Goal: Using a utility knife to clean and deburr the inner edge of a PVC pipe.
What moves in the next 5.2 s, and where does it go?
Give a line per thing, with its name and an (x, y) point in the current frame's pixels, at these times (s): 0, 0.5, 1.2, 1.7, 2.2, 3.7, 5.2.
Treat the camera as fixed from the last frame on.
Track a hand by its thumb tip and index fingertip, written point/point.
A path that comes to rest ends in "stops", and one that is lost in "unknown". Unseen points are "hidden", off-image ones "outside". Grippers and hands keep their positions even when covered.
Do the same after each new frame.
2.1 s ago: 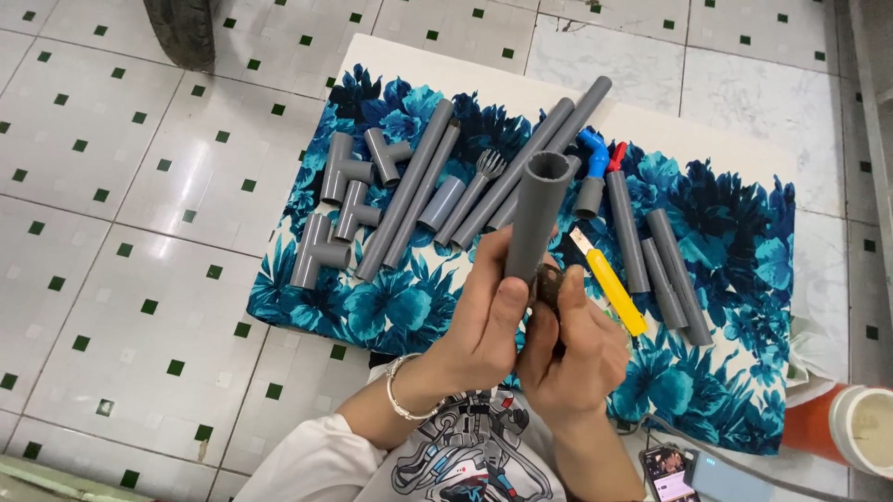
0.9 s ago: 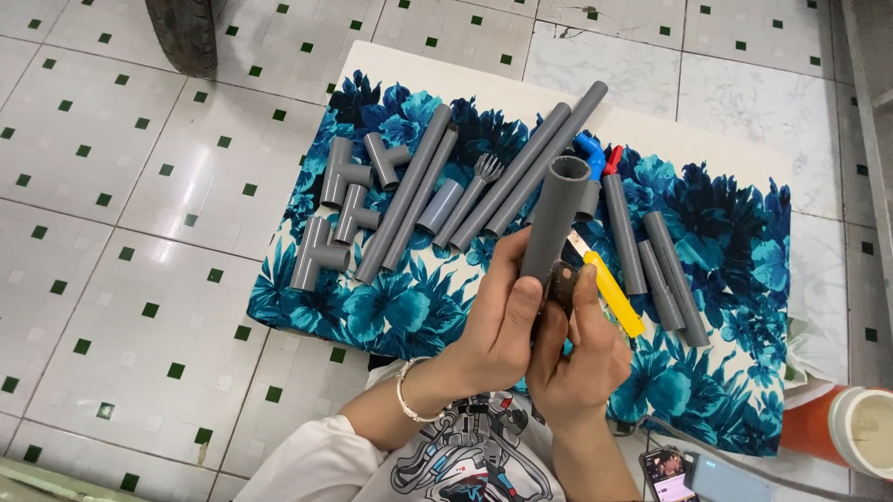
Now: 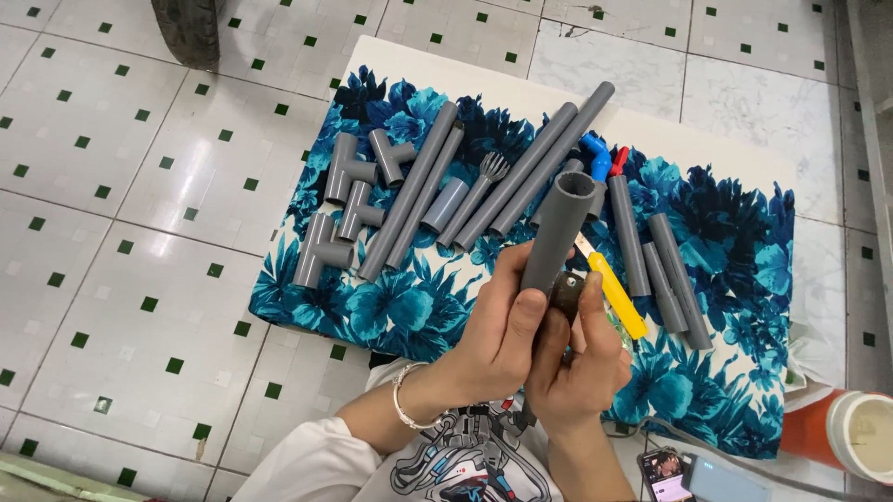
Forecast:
dark metal knife blade: (565, 294) (574, 296) (577, 295) (568, 292) (584, 301) (576, 301) (573, 299)
left hand: (538, 295)/(558, 254) (544, 298)/(567, 259) (545, 302)/(563, 259) (543, 298)/(565, 258) (551, 308)/(570, 266) (550, 297)/(577, 259) (514, 281)/(564, 254)
right hand: (560, 306)/(593, 285) (568, 309)/(601, 285) (576, 306)/(609, 280) (570, 308)/(603, 284) (581, 310)/(616, 285) (571, 316)/(602, 292) (565, 311)/(601, 279)

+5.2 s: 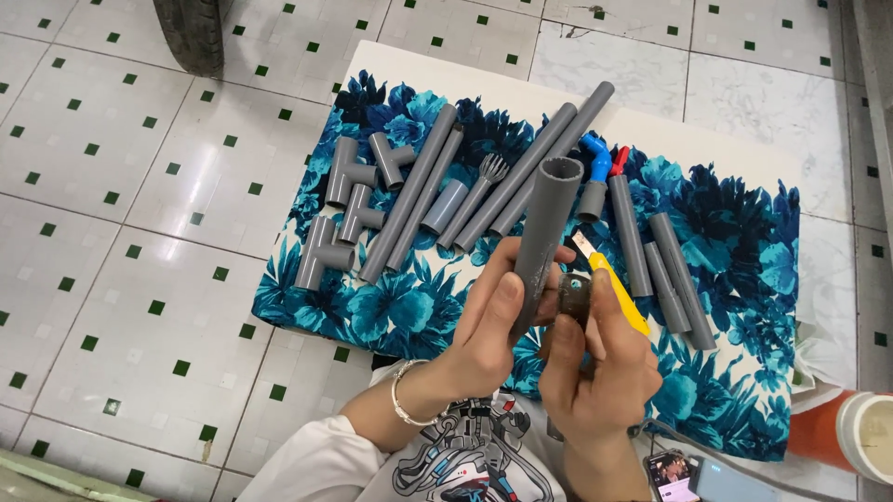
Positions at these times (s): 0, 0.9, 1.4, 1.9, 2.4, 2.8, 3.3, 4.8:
wide gray PVC pipe: (541, 243) (545, 241) (552, 243) (557, 243) (541, 233) (532, 236) (526, 234) (526, 239)
dark metal knife blade: (573, 298) (608, 309) (593, 304) (575, 299) (553, 295) (548, 287) (544, 290) (546, 301)
left hand: (513, 281)/(563, 254) (517, 270)/(579, 253) (521, 274)/(580, 255) (529, 293)/(568, 250) (527, 286)/(554, 234) (549, 297)/(553, 239) (542, 292)/(547, 238) (545, 306)/(550, 246)
right hand: (566, 311)/(600, 278) (592, 325)/(651, 283) (582, 318)/(631, 275) (566, 314)/(603, 273) (545, 311)/(572, 271) (541, 315)/(560, 277) (527, 313)/(550, 281) (535, 325)/(550, 293)

